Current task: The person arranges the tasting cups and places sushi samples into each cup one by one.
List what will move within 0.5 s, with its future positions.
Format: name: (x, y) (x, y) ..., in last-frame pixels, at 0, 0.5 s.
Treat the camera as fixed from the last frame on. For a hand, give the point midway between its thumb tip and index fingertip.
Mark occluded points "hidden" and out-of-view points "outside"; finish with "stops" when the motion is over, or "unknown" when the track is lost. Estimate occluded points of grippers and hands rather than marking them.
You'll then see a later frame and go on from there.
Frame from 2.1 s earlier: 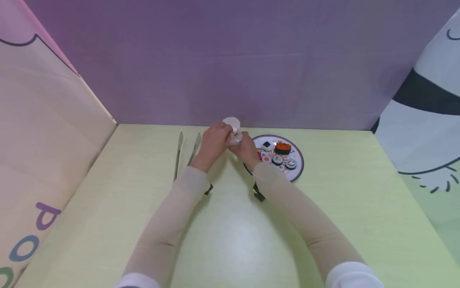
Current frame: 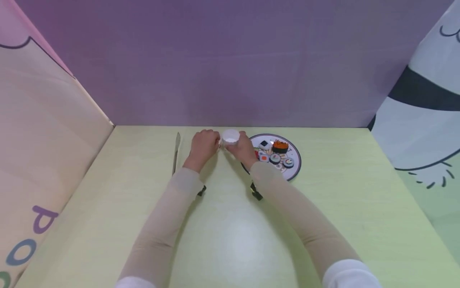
left hand: (218, 142) (232, 139)

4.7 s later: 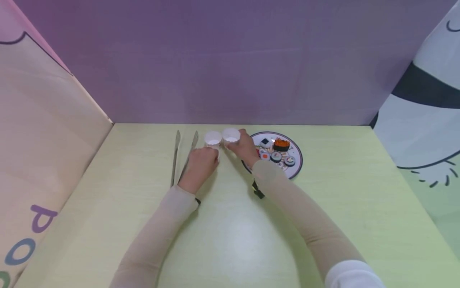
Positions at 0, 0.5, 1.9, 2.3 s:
left hand: (217, 159) (219, 157) (235, 142) (233, 141)

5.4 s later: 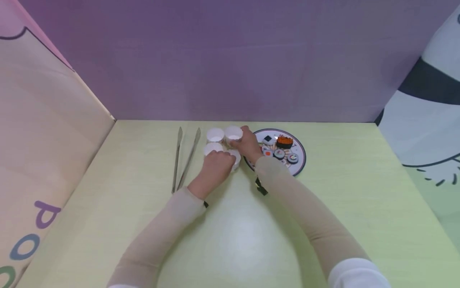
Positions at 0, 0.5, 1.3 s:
left hand: (230, 163) (232, 157) (230, 139)

